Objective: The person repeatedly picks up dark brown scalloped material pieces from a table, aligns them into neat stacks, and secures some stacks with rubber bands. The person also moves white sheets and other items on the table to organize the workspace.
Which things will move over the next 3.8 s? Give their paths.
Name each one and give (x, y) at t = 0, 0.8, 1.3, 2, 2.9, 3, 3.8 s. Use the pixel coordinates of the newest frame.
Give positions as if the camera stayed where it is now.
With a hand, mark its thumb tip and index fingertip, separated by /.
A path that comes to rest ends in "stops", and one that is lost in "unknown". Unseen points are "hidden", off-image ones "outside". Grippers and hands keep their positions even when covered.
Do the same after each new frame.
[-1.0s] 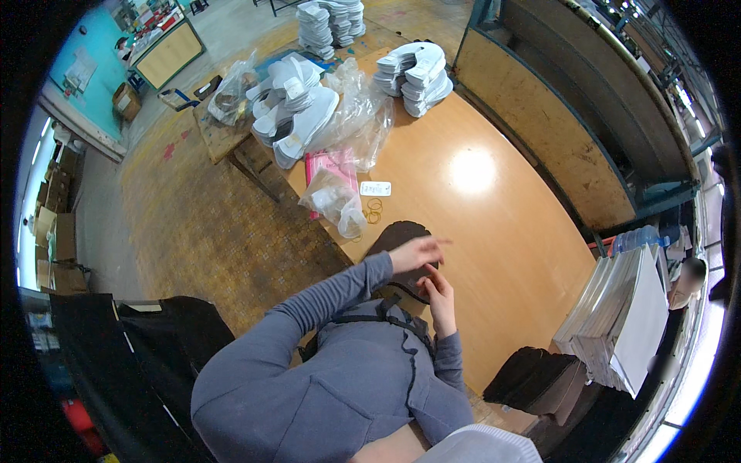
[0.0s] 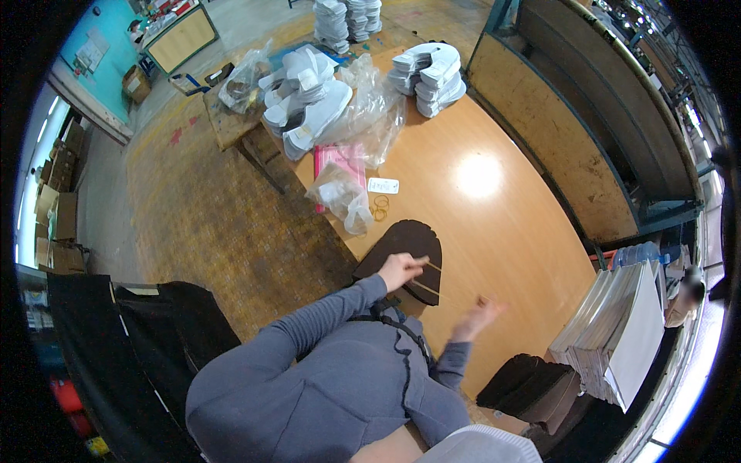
stack of dark brown scalloped pieces: (408, 252) (410, 268) (408, 266) (403, 260) (404, 272) (406, 273) (417, 279)
yellow rubber band: (426, 278) (421, 265) (417, 260) (400, 254) (398, 264) (401, 265) (415, 270)
left hand: (419, 271)/(424, 262) (421, 229)/(412, 220) (424, 236)/(417, 238) (415, 231)/(408, 233) (434, 231)/(426, 240) (441, 228)/(435, 238) (415, 239)/(406, 246)
right hand: (484, 296)/(499, 296) (445, 306)/(434, 310) (446, 308)/(433, 301) (437, 265)/(424, 273) (411, 315)/(432, 290) (413, 316)/(433, 292) (450, 281)/(452, 279)

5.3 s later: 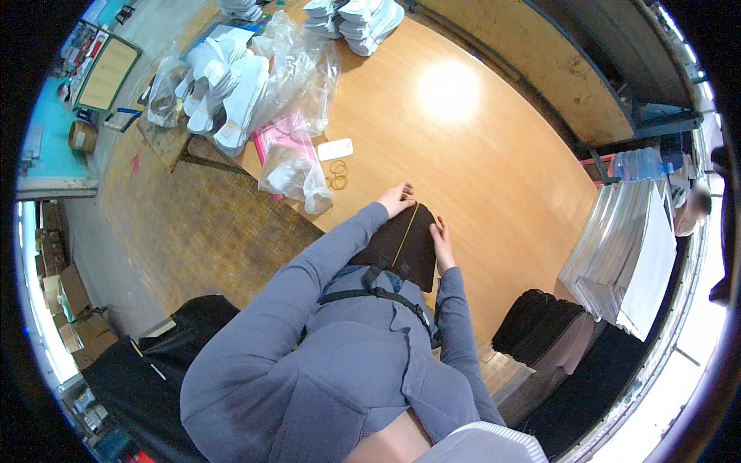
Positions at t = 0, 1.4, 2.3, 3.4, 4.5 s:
stack of dark brown scalloped pieces: (404, 244) (396, 242) (396, 242) (401, 239) (545, 327)
yellow rubber band: (405, 235) (405, 238) (405, 238) (407, 230) (566, 329)
white paper label: (335, 149) (336, 150) (399, 206) (394, 256) (555, 368)
left hand: (415, 198)/(412, 190) (329, 154)/(327, 145) (386, 203)/(389, 198) (371, 213)/(382, 227) (513, 321)/(512, 305)
right hand: (434, 225)/(440, 217) (443, 273)/(447, 266) (430, 235)/(438, 225) (438, 258)/(427, 256) (564, 355)/(561, 342)

